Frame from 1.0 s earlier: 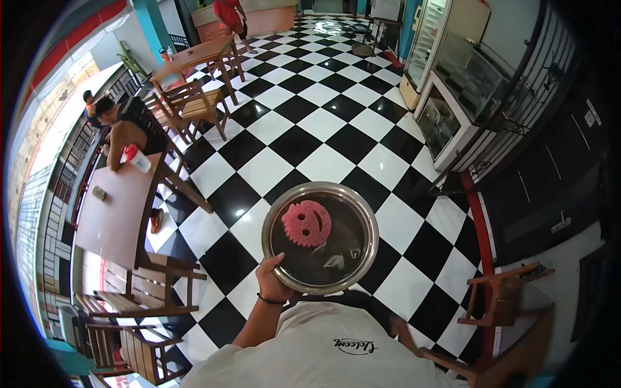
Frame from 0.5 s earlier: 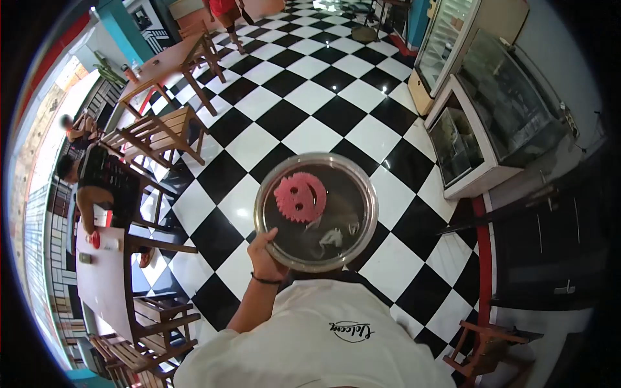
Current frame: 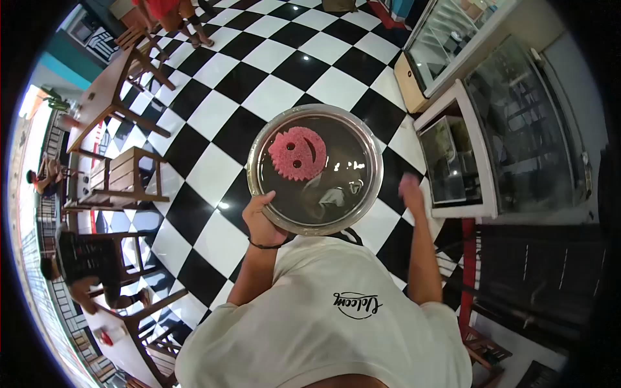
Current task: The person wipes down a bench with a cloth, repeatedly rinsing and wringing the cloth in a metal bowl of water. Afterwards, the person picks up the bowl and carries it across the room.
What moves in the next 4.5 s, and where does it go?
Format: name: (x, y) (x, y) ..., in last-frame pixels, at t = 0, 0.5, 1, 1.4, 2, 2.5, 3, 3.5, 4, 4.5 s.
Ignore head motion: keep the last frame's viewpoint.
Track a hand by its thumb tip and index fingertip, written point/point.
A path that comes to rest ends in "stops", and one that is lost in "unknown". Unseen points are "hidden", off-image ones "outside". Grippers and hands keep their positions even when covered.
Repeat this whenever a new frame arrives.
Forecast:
round metal bowl: (314, 170) (324, 2) outside outside outside outside outside outside outside outside
left hand: (268, 184)/(276, 169) (299, 4)/(301, 4) outside outside outside outside outside outside outside outside
right hand: (405, 184)/(402, 186) (409, 140)/(410, 148) outside (361, 11)/(363, 15) outside outside outside outside outside outside

